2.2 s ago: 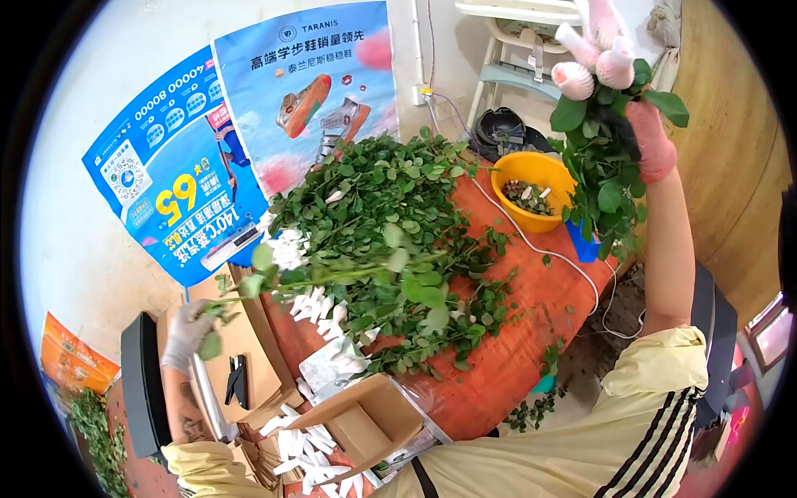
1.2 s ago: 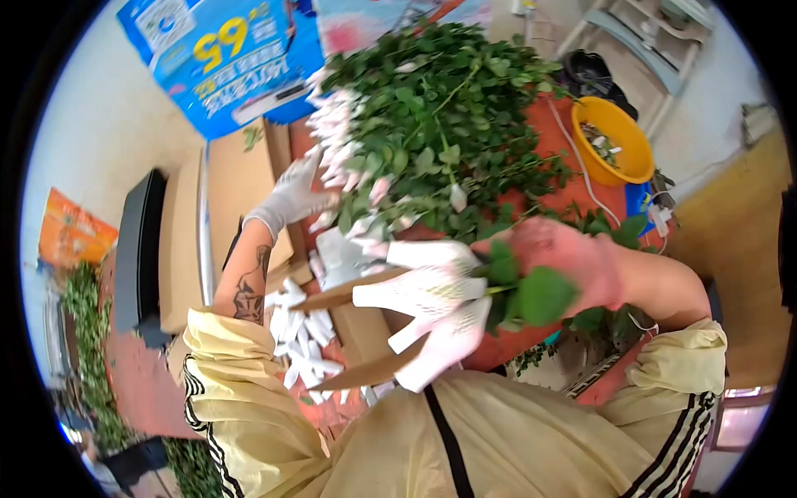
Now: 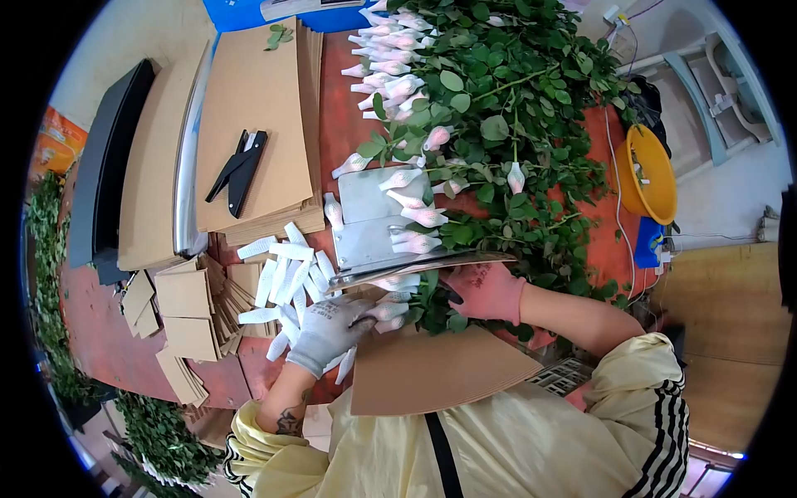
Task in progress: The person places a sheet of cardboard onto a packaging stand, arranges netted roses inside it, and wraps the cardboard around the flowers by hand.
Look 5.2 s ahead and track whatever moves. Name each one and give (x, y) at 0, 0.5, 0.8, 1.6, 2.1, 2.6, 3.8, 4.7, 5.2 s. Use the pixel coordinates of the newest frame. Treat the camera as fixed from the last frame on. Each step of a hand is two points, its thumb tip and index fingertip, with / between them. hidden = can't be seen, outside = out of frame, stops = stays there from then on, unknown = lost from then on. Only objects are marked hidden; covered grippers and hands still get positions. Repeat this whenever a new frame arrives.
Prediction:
left hand: (372, 323)/(375, 304) (377, 342)/(379, 327) (373, 344)/(375, 332) (394, 324)/(388, 297) (389, 325)/(384, 310) (382, 312)/(381, 293) (385, 329)/(384, 315) (405, 336)/(398, 314) (377, 340)/(382, 317)
right hand: (453, 300)/(438, 267) (449, 310)/(434, 280) (440, 298)/(422, 272) (443, 302)/(436, 270) (440, 295)/(416, 282) (447, 299)/(422, 284) (435, 328)/(426, 305) (435, 300)/(424, 265) (432, 310)/(422, 277)

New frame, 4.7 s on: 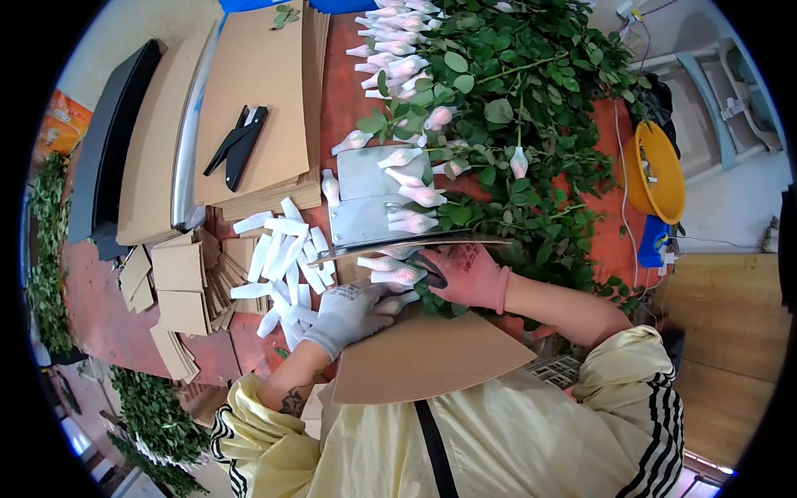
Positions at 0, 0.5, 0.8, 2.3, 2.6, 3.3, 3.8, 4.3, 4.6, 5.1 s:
bunch of netted pink roses: (430, 289) (428, 288) (433, 293) (447, 285) (431, 298) (463, 284) (484, 271) (441, 293) (446, 286) (451, 283)
long-stemmed netted rose: hidden hidden (433, 287) (545, 270) (473, 249) (709, 254) (604, 268) (503, 277) (651, 232) (687, 217)
left hand: (396, 317)/(391, 294) (367, 320)/(374, 296) (398, 314)/(399, 278) (392, 304)/(395, 263) (386, 305)/(386, 257) (382, 304)/(380, 255) (379, 306)/(372, 258) (386, 303)/(390, 273) (397, 303)/(398, 266) (394, 290)/(397, 243)
right hand: (428, 282)/(419, 244) (425, 292)/(417, 257) (431, 294)/(423, 262) (620, 323)/(622, 313) (474, 283)/(466, 268) (753, 250)/(762, 223) (444, 279)/(445, 273) (510, 297)/(508, 256) (701, 246)/(718, 212) (743, 211)/(761, 181)

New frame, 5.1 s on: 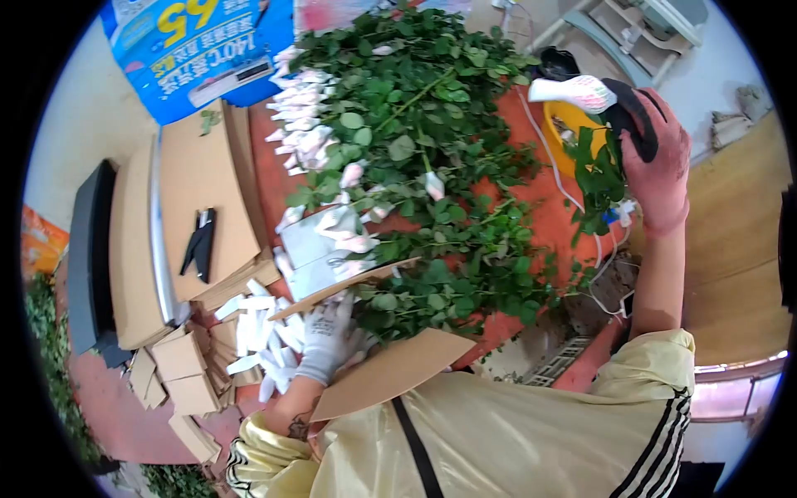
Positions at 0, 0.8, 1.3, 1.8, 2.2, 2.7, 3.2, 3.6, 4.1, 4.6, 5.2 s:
bunch of netted pink roses: (398, 309) (388, 316) (402, 313) (402, 311) (399, 313) (399, 313) (399, 313) (399, 313) (399, 313) (390, 328) (397, 317)
long-stemmed netted rose: (600, 162) (315, 254) (315, 254) (315, 254) (315, 254) (315, 254) (393, 7) (470, 25) (525, 197) (411, 290) hidden
long-stemmed netted rose: hidden (411, 291) (515, 213) (640, 111) (466, 159) (459, 123) stops
left hand: (356, 329)/(345, 290) (357, 339)/(351, 318) (356, 335)/(349, 316) (352, 337)/(343, 318) (249, 355)/(240, 330) (206, 315)/(193, 292) (149, 336)/(125, 295) (250, 312)/(245, 286) (334, 356)/(331, 329) (340, 357)/(333, 331) (348, 341)/(336, 308)
right hand: (625, 124)/(625, 83) (414, 305)/(402, 292) (536, 219)/(516, 191) (638, 92)/(634, 74) (456, 163)/(439, 152) (308, 228)/(272, 185) outside outside (553, 189)/(542, 151) (364, 312)/(346, 299) (392, 250)/(365, 236)

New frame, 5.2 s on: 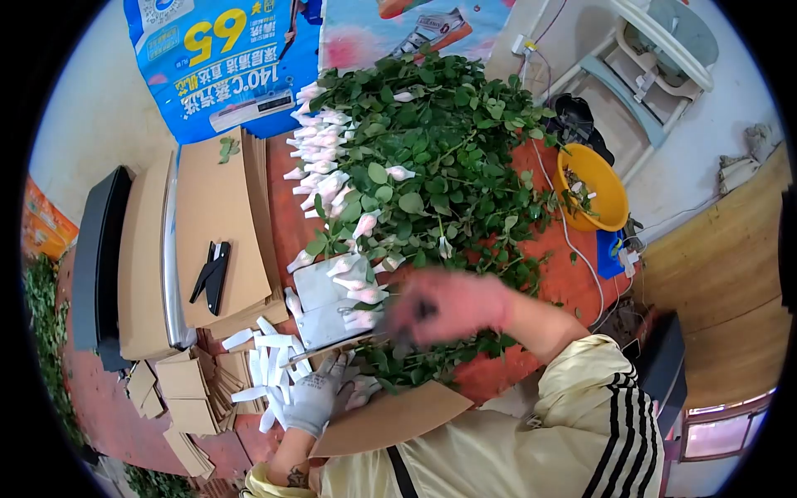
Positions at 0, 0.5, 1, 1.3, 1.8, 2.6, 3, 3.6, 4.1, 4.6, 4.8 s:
bunch of netted pink roses: (401, 367) (400, 363) (402, 362) (396, 372) (392, 376) (384, 368) (380, 370) (385, 369) (382, 368) stops
long-stemmed netted rose: (479, 181) (474, 182) (547, 170) (433, 357) (412, 383) hidden hidden hidden hidden hidden hidden
left hand: (353, 387)/(343, 355) (354, 390)/(342, 358) (354, 388)/(342, 354) (350, 388)/(341, 354) (343, 390)/(335, 382) (333, 368)/(319, 353) (345, 401)/(334, 397) (345, 403)/(344, 394) (340, 401)/(336, 397) stops
right hand: (404, 317)/(378, 301) (417, 186)/(413, 169) (528, 203)/(518, 168) (409, 365)/(385, 356) (402, 403)/(388, 388) (389, 388)/(373, 372) (385, 390)/(377, 377) (393, 386)/(392, 377) (387, 387)/(385, 373) (371, 378)/(366, 371) (388, 392)/(384, 379)

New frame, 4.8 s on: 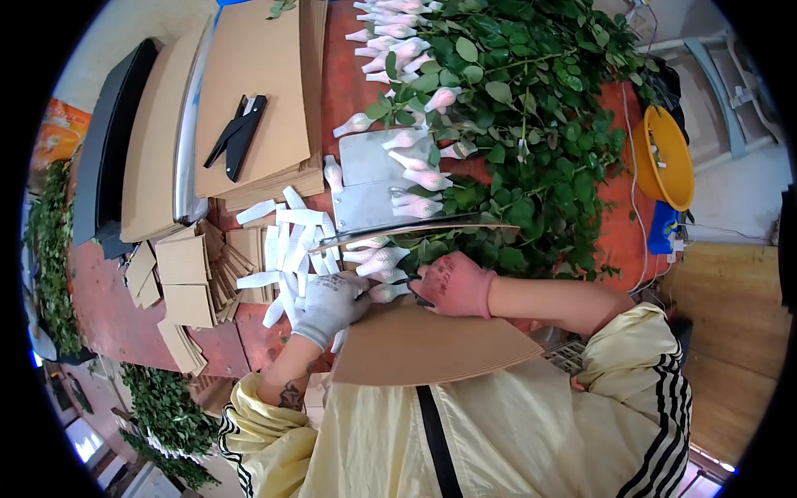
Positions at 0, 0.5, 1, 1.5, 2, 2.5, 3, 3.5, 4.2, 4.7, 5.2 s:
white foam net sleeve: (386, 293) (388, 299) (371, 301) hidden hidden hidden hidden hidden hidden hidden hidden
left hand: (368, 299)/(365, 289) (371, 305)/(367, 298) (342, 309)/(340, 302) (355, 304)/(359, 290) (371, 316)/(376, 304) (373, 315)/(379, 305) (360, 298)/(363, 280) (336, 303)/(336, 293) (379, 287)/(376, 278) (388, 302)/(379, 287) (385, 309)/(375, 290)
right hand: (427, 303)/(426, 286) (427, 296)/(429, 286) (425, 291)/(425, 287) (422, 293)/(424, 290) (417, 295)/(413, 272) (414, 290)/(403, 271) (412, 286)/(402, 274) (412, 274)/(404, 267) (411, 307)/(409, 287) (407, 304)/(413, 288) (409, 281)/(394, 254)

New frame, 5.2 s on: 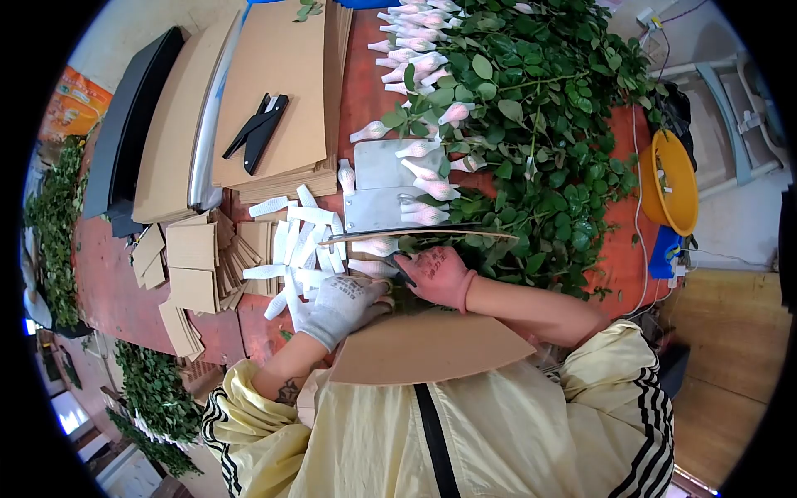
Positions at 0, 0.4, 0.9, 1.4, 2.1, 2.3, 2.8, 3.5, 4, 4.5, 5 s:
left hand: (385, 310)/(378, 291) (386, 307)/(379, 291) (351, 276)/(351, 267) (372, 301)/(376, 275) (378, 302)/(377, 285) (373, 300)/(371, 285) (354, 258)/(352, 253) (302, 257)/(305, 238) (381, 283)/(382, 257) (382, 296)/(379, 263) (374, 298)/(380, 272)
right hand: (411, 285)/(399, 258) (413, 277)/(400, 261) (413, 269)/(407, 263) (417, 274)/(406, 263) (418, 257)/(406, 237) (419, 262)/(406, 246) (419, 263)/(412, 248) (412, 262)/(407, 251) (427, 275)/(415, 250) (407, 251)/(399, 228) (406, 249)/(402, 225)

